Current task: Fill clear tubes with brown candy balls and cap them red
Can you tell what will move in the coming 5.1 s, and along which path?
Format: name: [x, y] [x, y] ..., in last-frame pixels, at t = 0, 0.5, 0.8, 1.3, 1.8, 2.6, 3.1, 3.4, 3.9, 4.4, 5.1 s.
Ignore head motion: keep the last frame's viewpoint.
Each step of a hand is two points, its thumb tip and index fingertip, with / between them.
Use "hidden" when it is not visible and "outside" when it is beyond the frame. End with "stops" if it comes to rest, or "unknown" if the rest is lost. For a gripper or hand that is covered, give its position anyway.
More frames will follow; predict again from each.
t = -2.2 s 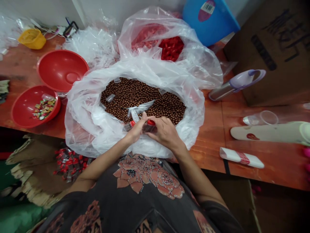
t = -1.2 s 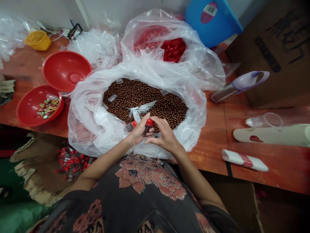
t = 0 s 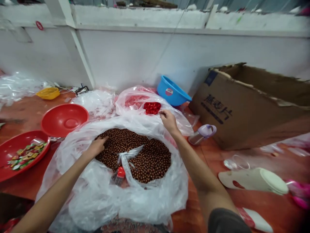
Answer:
clear plastic tube: hidden [114, 138] [119, 138] [126, 137] [127, 158] [134, 171] [133, 176] [133, 181] [125, 177] [127, 178] [127, 181]
handful of red caps: hidden hidden hidden [147, 106] [145, 143] [148, 159] stops
red plastic cap: hidden hidden hidden hidden hidden hidden hidden hidden [132, 163] [140, 165] [138, 172]
left hand: [102, 145]/[108, 138] [116, 140]/[113, 138] [124, 141]/[123, 139] [129, 142]/[131, 135] [133, 159]/[133, 153] [139, 174]/[137, 164] [138, 179]/[139, 169] [139, 183]/[140, 174] [133, 179]/[133, 170] [135, 179]/[137, 169] [136, 183]/[139, 172]
right hand: [160, 115]/[156, 114] [143, 115]/[145, 107] unknown

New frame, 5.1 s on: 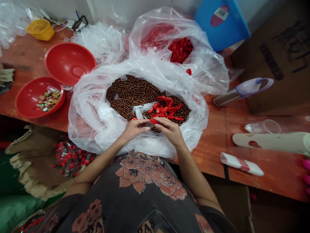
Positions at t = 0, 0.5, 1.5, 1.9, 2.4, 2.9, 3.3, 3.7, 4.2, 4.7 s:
clear plastic tube: [146, 124] [147, 125] [149, 129] [149, 132] [148, 132] [148, 134] [144, 132] [144, 133] [135, 130] [135, 130]
red plastic cap: [154, 121] [153, 122] [151, 123] [149, 125] [150, 127] [149, 130] [146, 127] [144, 130] [140, 131] [140, 131]
left hand: [150, 129]/[153, 121] [151, 130]/[153, 121] [149, 116]/[157, 119] [149, 118]/[155, 117] [146, 115]/[157, 119] [151, 122]/[156, 122] [147, 119]/[152, 120] [145, 121]/[150, 120] [131, 101]/[131, 106] [125, 82]/[128, 80]
right hand: [156, 125]/[153, 118] [156, 127]/[154, 120] [148, 134]/[152, 119] [146, 138]/[149, 123] [155, 127]/[154, 121] [144, 139]/[147, 123] [144, 139]/[146, 122] [140, 141]/[142, 125] [157, 119]/[153, 117] [167, 117]/[171, 110]

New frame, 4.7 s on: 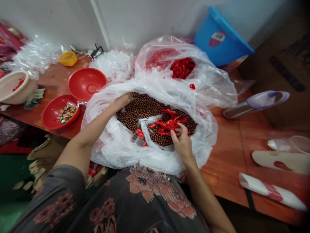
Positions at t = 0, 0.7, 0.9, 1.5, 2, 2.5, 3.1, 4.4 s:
clear plastic tube: [130, 97] [138, 116] [131, 117] [149, 106] [149, 114] [149, 131] [152, 141] [154, 147]
red plastic cap: hidden hidden hidden [173, 132] [173, 134] [169, 129] [164, 136] [160, 134]
left hand: [131, 97]/[134, 96] [138, 120]/[139, 115] [133, 119]/[134, 113] [151, 114]/[152, 107] [151, 119]/[153, 112] [153, 135]/[153, 126] [156, 146]/[159, 137] [158, 152]/[162, 145]
right hand: [171, 131]/[175, 123] [168, 134]/[169, 126] [169, 134]/[169, 127] [169, 133]/[170, 131] [170, 133]/[175, 130] [172, 134]/[172, 129] [157, 142]/[155, 133] [162, 141]/[161, 130]

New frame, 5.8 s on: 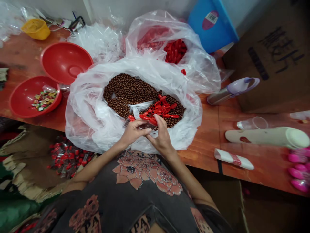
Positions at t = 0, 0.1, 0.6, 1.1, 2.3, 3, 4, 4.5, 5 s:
clear candy tube with red cap: hidden hidden hidden hidden [126, 116] [38, 148] hidden hidden hidden
clear candy tube with red cap: [129, 120] [129, 120] [129, 120] [129, 120] [128, 120] [39, 153] hidden hidden hidden
clear plastic tube: hidden hidden hidden hidden [132, 127] [42, 152] hidden hidden hidden
clear plastic tube: [146, 127] [147, 127] [143, 134] [143, 135] [126, 118] [38, 148] hidden hidden hidden
red plastic cap: [150, 120] [150, 121] [142, 126] [144, 129] [126, 114] [37, 143] hidden hidden hidden
left hand: [152, 130]/[153, 124] [151, 127]/[153, 124] [140, 114]/[153, 125] [147, 122]/[153, 123] [132, 122]/[130, 111] [48, 143]/[46, 138] [132, 79]/[133, 69] [143, 49]/[143, 43] [142, 62]/[145, 49]
right hand: [146, 133]/[156, 116] [147, 132]/[155, 117] [143, 139]/[143, 125] [143, 140]/[144, 124] [143, 136]/[141, 134] [139, 135]/[135, 133] [152, 108]/[146, 104] [155, 45]/[150, 42] unknown

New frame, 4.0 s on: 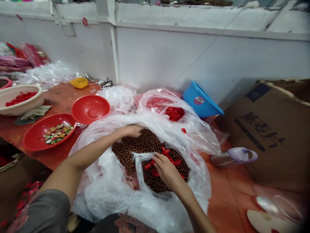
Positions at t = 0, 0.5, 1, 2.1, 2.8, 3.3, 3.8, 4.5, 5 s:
white plastic bag of brown candy balls: [143, 168] [143, 168] [143, 168] [143, 168] [143, 168] [143, 168] [143, 168] [145, 175] [148, 173]
handful of empty clear tubes: hidden [154, 110] [153, 111] [142, 143] stops
handful of empty clear tubes: hidden hidden hidden hidden [130, 110] [128, 125] [122, 159] [122, 159] hidden
left hand: [141, 132]/[143, 125] [153, 110]/[153, 107] [151, 117]/[153, 109] [122, 108]/[124, 105] [129, 111]/[131, 107] [131, 133]/[134, 120] [113, 167]/[112, 155] [106, 166]/[111, 162] [127, 140]/[129, 147]
right hand: [156, 164]/[151, 157] [162, 114]/[159, 111] unknown

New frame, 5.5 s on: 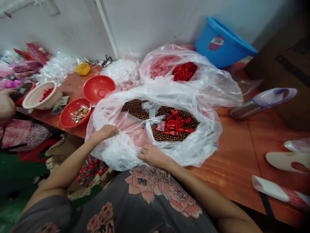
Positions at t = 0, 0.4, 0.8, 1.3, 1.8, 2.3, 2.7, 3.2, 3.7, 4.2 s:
white plastic bag of brown candy balls: [153, 126] [144, 120] stops
clear plastic tube: hidden hidden [145, 105] [136, 127] [133, 121] [141, 117] [146, 115] [145, 114] [148, 117] [153, 125]
red plastic cap: hidden hidden hidden hidden hidden hidden hidden [173, 125] [171, 119] [162, 128]
left hand: [115, 133]/[118, 135] [130, 120]/[134, 118] [143, 109]/[147, 106] [136, 128]/[136, 128] [136, 122]/[135, 114] [144, 116]/[141, 114] [150, 116]/[148, 113] [146, 117]/[144, 113] [149, 121]/[148, 116] [157, 129]/[158, 122]
right hand: [142, 159]/[141, 157] [148, 161]/[139, 154] [162, 126]/[159, 127] [153, 118]/[149, 113] [142, 141]/[142, 142] [172, 125]/[170, 126] [176, 126]/[174, 122] [172, 126]/[172, 125] [174, 121]/[173, 118] [165, 124]/[164, 119]

